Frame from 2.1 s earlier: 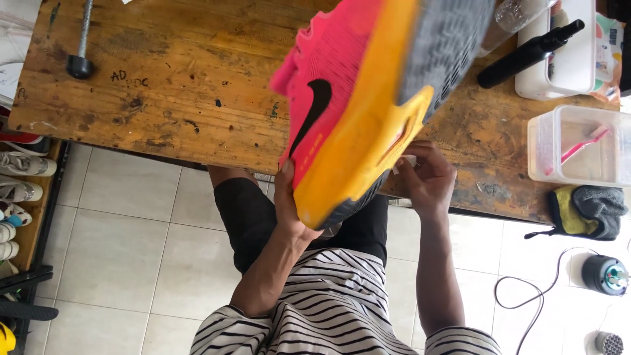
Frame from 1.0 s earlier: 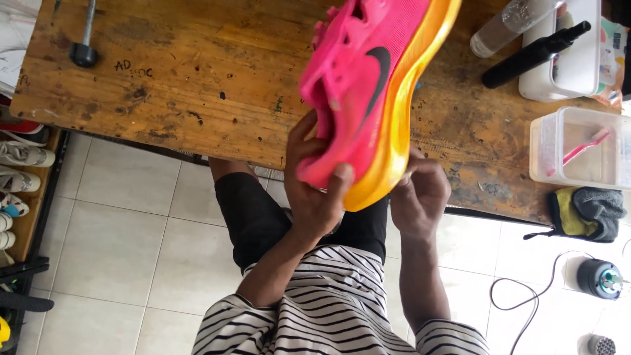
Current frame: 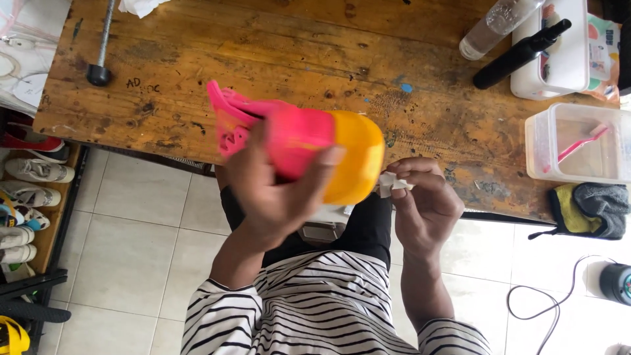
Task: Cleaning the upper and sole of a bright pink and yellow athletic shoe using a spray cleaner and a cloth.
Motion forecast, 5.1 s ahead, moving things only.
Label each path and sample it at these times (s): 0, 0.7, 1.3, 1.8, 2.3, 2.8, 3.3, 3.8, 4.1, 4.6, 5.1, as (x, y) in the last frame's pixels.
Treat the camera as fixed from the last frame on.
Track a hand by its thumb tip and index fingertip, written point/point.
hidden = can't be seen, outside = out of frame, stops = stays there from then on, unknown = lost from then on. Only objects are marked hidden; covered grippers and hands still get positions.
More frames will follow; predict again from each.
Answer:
pink and yellow athletic shoe: (301, 146) (316, 148) (329, 130) (345, 163) (349, 171) (356, 171) (354, 168) (343, 159) (331, 153) (336, 163) (341, 166)
small white wipe: (392, 183) (416, 169) (415, 178) (373, 163) (368, 179) (370, 173) (380, 182) (389, 189) (393, 194) (383, 186) (370, 167)
left hand: (334, 156)/(305, 140) (241, 80)/(255, 55) (327, 133)/(308, 97) (337, 183)/(327, 127) (341, 182)/(338, 133) (345, 180)/(346, 133) (343, 179)/(343, 130) (338, 172)/(333, 123) (328, 167)/(315, 116) (331, 187)/(316, 128) (346, 202)/(322, 134)
right hand: (396, 191)/(400, 180) (424, 170)/(427, 165) (415, 177)/(422, 176) (386, 159)/(375, 165) (382, 176)/(371, 179) (387, 177)/(375, 176) (397, 209)/(377, 198) (373, 214)/(366, 212) (397, 196)/(390, 183) (395, 189)/(395, 169) (379, 173)/(374, 170)

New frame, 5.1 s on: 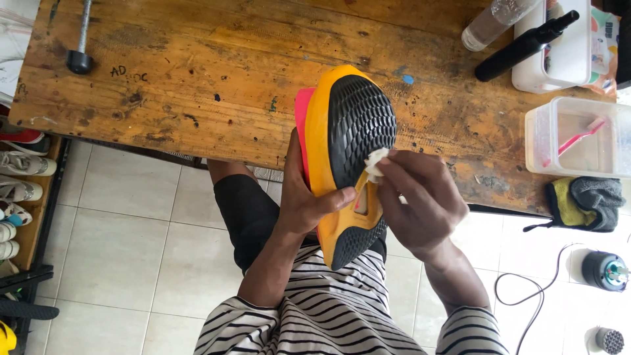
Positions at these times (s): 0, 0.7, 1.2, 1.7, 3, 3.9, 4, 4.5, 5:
pink and yellow athletic shoe: (345, 163) (343, 160) (338, 156) (344, 159) (339, 135) (330, 133) (335, 135) (345, 144) (339, 143)
small white wipe: (376, 164) (357, 177) (340, 196) (331, 202) (356, 198) (371, 237) (384, 217) (383, 207) (373, 196)
left hand: (350, 200)/(324, 129) (343, 189)/(322, 119) (340, 174)/(323, 118) (343, 171)/(326, 116) (361, 150)/(321, 94) (339, 140)/(308, 95) (339, 146)/(313, 100) (341, 160)/(323, 112) (336, 163)/(316, 110)
right hand: (384, 169)/(380, 167) (366, 184)/(356, 188) (367, 205)/(355, 199) (347, 212)/(336, 212) (373, 201)/(357, 203) (382, 237)/(372, 238) (397, 222)/(390, 221) (389, 206)/(384, 208) (385, 204)/(380, 203)

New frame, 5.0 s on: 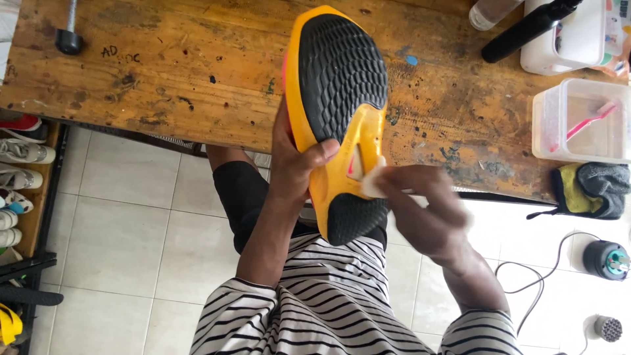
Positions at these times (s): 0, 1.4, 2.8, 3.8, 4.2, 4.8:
pink and yellow athletic shoe: (337, 126) (334, 161) (349, 154) (337, 137) (339, 141) (340, 151)
small white wipe: (373, 181) (392, 232) (380, 168) (400, 195) (392, 179) (370, 185)
left hand: (334, 147)/(314, 92) (304, 175)/(308, 136) (345, 191)/(320, 118) (361, 153)/(328, 111) (361, 151)/(340, 129) (353, 129)/(345, 124)
right hand: (385, 189)/(380, 188) (411, 225)/(391, 233) (393, 173)/(382, 173) (414, 190)/(395, 196) (398, 186)/(391, 189) (380, 200)/(365, 201)

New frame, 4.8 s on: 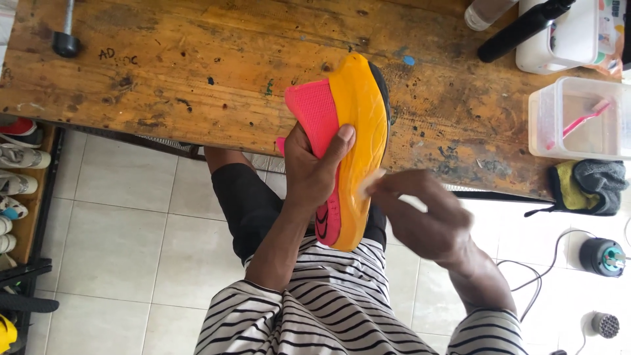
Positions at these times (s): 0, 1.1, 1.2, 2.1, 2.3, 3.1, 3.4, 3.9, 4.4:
pink and yellow athletic shoe: (340, 148) (329, 139) (328, 138) (330, 148) (331, 148) (326, 148) (325, 147) (319, 130) (311, 81)
small white wipe: (371, 182) (376, 197) (376, 195) (388, 182) (380, 186) (390, 188) (388, 198) (387, 197) (386, 167)
left hand: (353, 126)/(345, 121) (341, 128)/(327, 114) (340, 127)/(327, 115) (352, 145)/(346, 136) (350, 145)/(345, 137) (341, 132)/(336, 128) (337, 128)/(329, 121) (326, 107)/(323, 105) (377, 4)/outside
right hand: (380, 198)/(366, 198) (393, 194)/(376, 190) (394, 192)/(376, 188) (397, 191)/(407, 180) (394, 194)/(395, 192) (392, 193)/(394, 180) (387, 200)/(389, 188) (387, 196)/(386, 191) (390, 170)/(390, 153)

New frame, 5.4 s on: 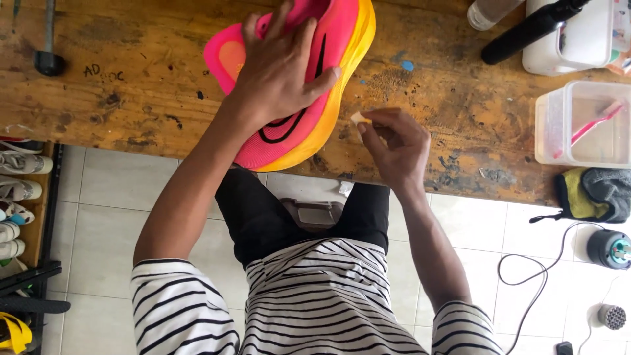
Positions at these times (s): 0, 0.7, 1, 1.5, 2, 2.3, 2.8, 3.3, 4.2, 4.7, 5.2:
small white wipe: (359, 119) (355, 83) (347, 81) (348, 74) (346, 78) (349, 76) (338, 108) (332, 134) hidden hidden hidden
right hand: (361, 125)/(364, 115) (359, 85)/(360, 79) (348, 80)/(346, 78) (349, 72)/(347, 72) (351, 78)/(346, 80) (356, 78)/(347, 82) (337, 109)/(336, 105) (338, 131)/(329, 132) (339, 122)/(335, 128) (318, 150)/(313, 150) (349, 128)/(353, 137)

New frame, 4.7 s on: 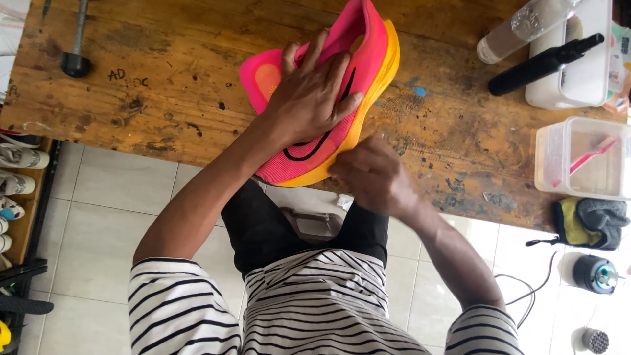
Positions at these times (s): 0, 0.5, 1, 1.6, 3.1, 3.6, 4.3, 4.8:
right hand: (337, 167)/(333, 167) (365, 147)/(367, 156) (372, 138)/(356, 144) (354, 151)/(342, 157) (359, 147)/(345, 151) (374, 136)/(367, 136) (385, 139)/(379, 131) (390, 131)/(386, 122)

